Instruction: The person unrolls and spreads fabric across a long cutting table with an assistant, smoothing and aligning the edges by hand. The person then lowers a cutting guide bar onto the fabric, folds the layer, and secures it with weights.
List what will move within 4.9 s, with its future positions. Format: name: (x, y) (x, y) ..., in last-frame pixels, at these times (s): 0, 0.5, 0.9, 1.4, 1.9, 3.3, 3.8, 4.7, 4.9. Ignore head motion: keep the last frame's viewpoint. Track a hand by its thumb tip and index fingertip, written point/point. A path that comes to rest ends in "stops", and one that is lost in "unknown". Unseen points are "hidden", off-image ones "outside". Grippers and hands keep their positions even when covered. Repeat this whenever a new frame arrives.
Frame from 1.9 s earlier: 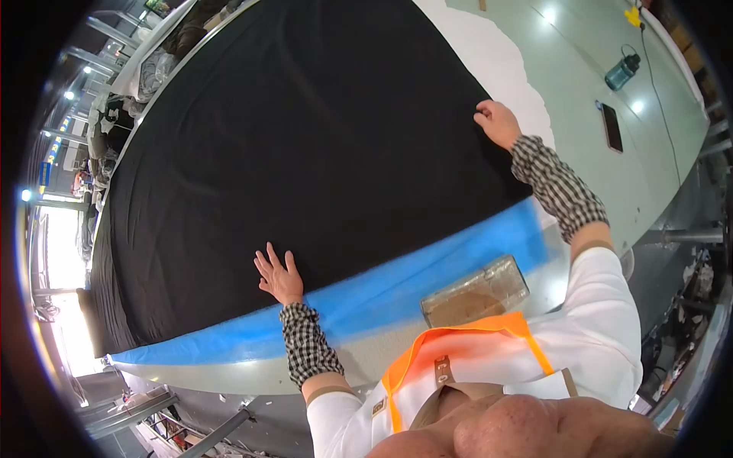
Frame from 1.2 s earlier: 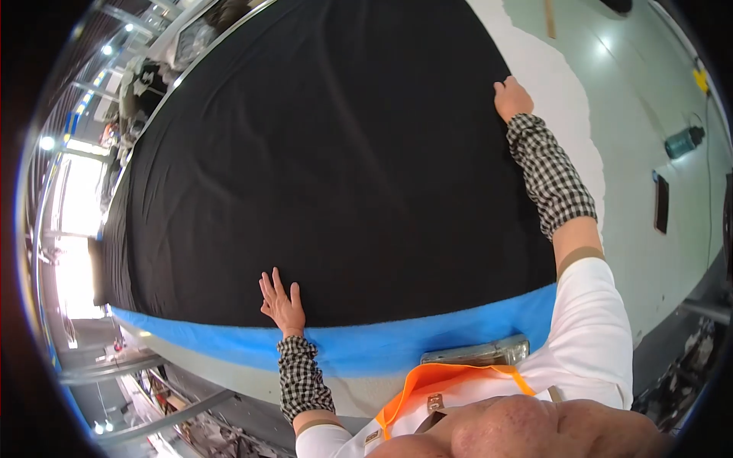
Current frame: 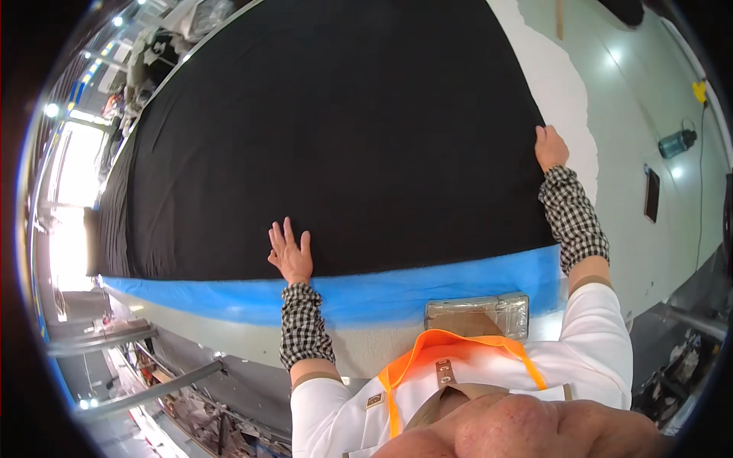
black fabric sheet: (338, 143) (301, 190) stops
tape-wrapped rectangular weight: (476, 316) (476, 316) (477, 319) (475, 205) (412, 229) stops
left hand: (306, 233)/(287, 219) (305, 232)/(285, 220) (308, 231)/(288, 218) (307, 231)/(287, 218) (304, 234)/(282, 222) (271, 374)/(277, 373) (265, 406)/(266, 409) (139, 325)/(141, 323) (134, 318)/(136, 315)
right hand: (540, 128)/(546, 137) (502, 258)/(514, 229) (469, 348)/(454, 308) (473, 234)/(463, 179) (414, 289)/(402, 267) (305, 266)/(310, 262) (167, 281)/(164, 272) (150, 273)/(148, 267) (135, 280)/(138, 277)

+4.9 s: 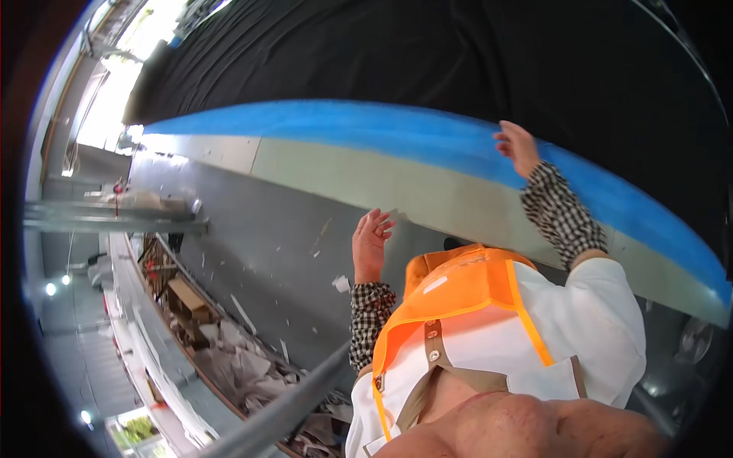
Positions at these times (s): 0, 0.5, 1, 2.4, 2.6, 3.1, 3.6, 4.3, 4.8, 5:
black fabric sheet: (458, 57) (415, 30) outside (454, 4) (456, 3) (481, 8) (487, 15) (482, 21) (481, 14) (480, 12)
left hand: (369, 217)/(379, 210) (357, 148)/(377, 149) (398, 66)/(421, 81) (362, 59)/(369, 62) (363, 60)/(370, 64) (360, 59)/(362, 72) (362, 66)/(357, 75) (360, 60)/(359, 74) stops
right hand: (504, 126)/(500, 122) (496, 102)/(493, 109) (507, 75)/(505, 84) (512, 97)/(498, 101) (511, 100)/(498, 102) stops

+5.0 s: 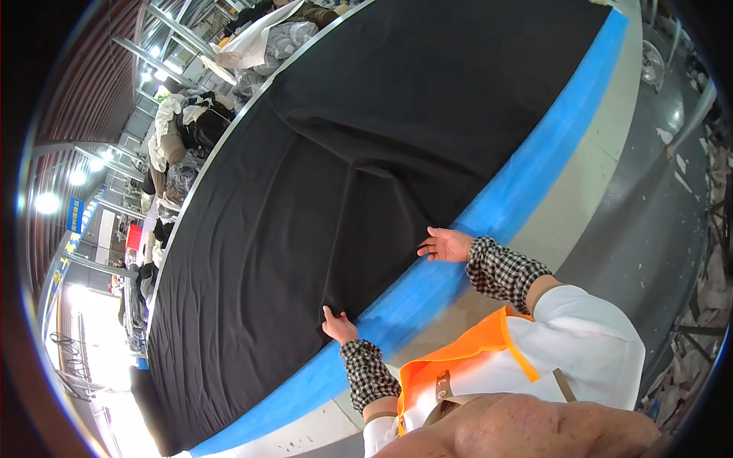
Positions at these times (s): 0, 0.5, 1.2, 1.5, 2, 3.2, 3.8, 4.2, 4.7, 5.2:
black fabric sheet: (344, 192) (339, 194) (340, 195) (334, 196) (323, 199) (307, 216) (280, 280) (286, 276) (283, 269) (257, 271)
left hand: (321, 307)/(332, 314) (320, 307)/(332, 313) (322, 306)/(330, 312) (320, 307)/(331, 313) (328, 308)/(331, 315) (321, 307)/(330, 313) (349, 278)/(356, 280) (353, 277)/(365, 274) (317, 321)/(334, 319) (281, 360)/(267, 354)
right hand: (429, 227)/(425, 236) (429, 227)/(425, 237) (429, 227)/(424, 237) (429, 226)/(423, 238) (428, 225)/(419, 239) (427, 226)/(420, 240) (409, 221)/(411, 233) (382, 231)/(383, 240) (376, 221)/(376, 226) (384, 202)/(385, 209)

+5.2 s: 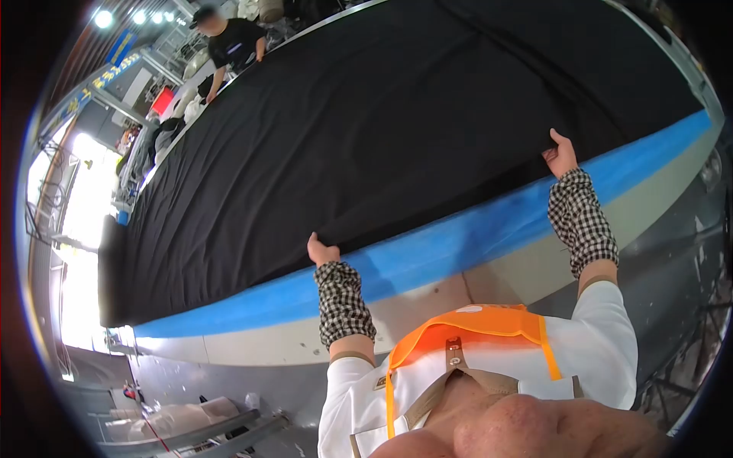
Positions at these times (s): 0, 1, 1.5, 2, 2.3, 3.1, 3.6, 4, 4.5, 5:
black fabric sheet: (384, 126) (380, 165) (338, 159) (367, 145) (394, 146) (418, 149) (413, 147) (417, 153) stops
left hand: (328, 243)/(311, 232) (303, 238)/(307, 237) (309, 232)/(311, 232) (304, 248)/(308, 251) (293, 233)/(301, 236) (263, 269)/(265, 270) (285, 265)/(293, 262) (308, 259)/(314, 260) (306, 260)/(313, 263) (317, 265)/(321, 271)
right hand: (552, 126)/(549, 131) (491, 184)/(481, 194) (448, 170)/(448, 177) (518, 172)/(516, 176) (522, 162)/(521, 166) (499, 191)/(496, 196) (498, 195)/(500, 201) (502, 194)/(503, 201) (503, 197)/(506, 204) (500, 203)/(500, 209)

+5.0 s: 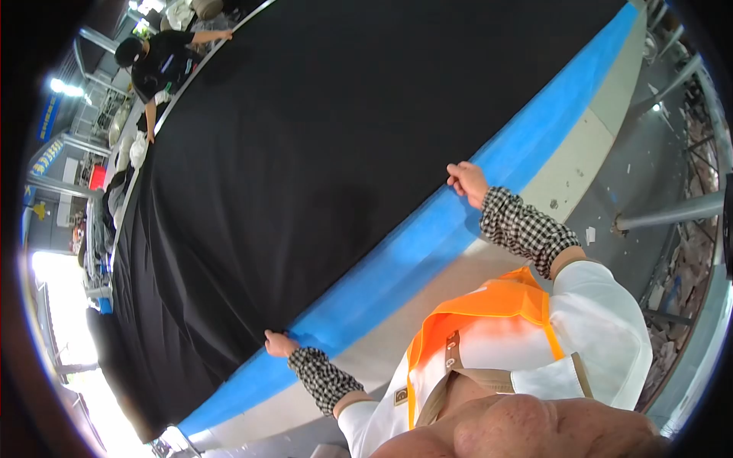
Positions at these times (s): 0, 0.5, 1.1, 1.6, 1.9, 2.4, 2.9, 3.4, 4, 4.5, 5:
black fabric sheet: (321, 149) (299, 156) (302, 152) (303, 154) (291, 162) (176, 271) stops
left hand: (264, 329)/(273, 330) (265, 331)/(273, 331) (259, 335)/(263, 335) (269, 336)/(273, 340) (258, 314)/(244, 324) (323, 245)/(296, 238) (316, 249)/(290, 244) (301, 298)/(284, 310) (322, 313)/(317, 311) (337, 400)/(341, 399) (349, 432)/(351, 430)
right hand: (448, 167)/(452, 175) (449, 166)/(453, 174) (449, 161)/(454, 170) (449, 169)/(453, 178) (446, 170)/(451, 179) (448, 126)/(456, 113) (473, 141)/(484, 120) (367, 194)/(353, 184) (352, 216)/(334, 215) (266, 271)/(259, 268) (194, 366)/(195, 365)

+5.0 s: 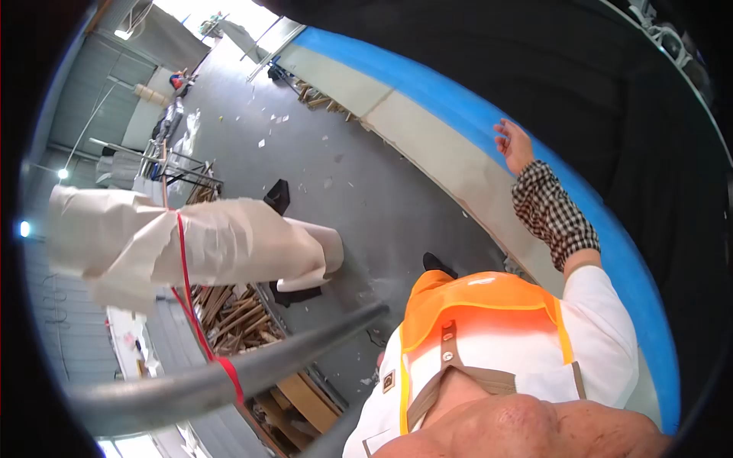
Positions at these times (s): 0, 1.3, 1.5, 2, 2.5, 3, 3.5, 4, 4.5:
black fabric sheet: (584, 86) (584, 86) (584, 86) (584, 86) outside outside outside outside outside
left hand: (382, 345)/(387, 348) (297, 23)/(303, 26) (297, 14)/(302, 17) outside outside outside outside outside outside
right hand: (507, 123)/(501, 121) (479, 33)/(481, 41) (461, 25)/(462, 31) outside outside outside outside outside outside

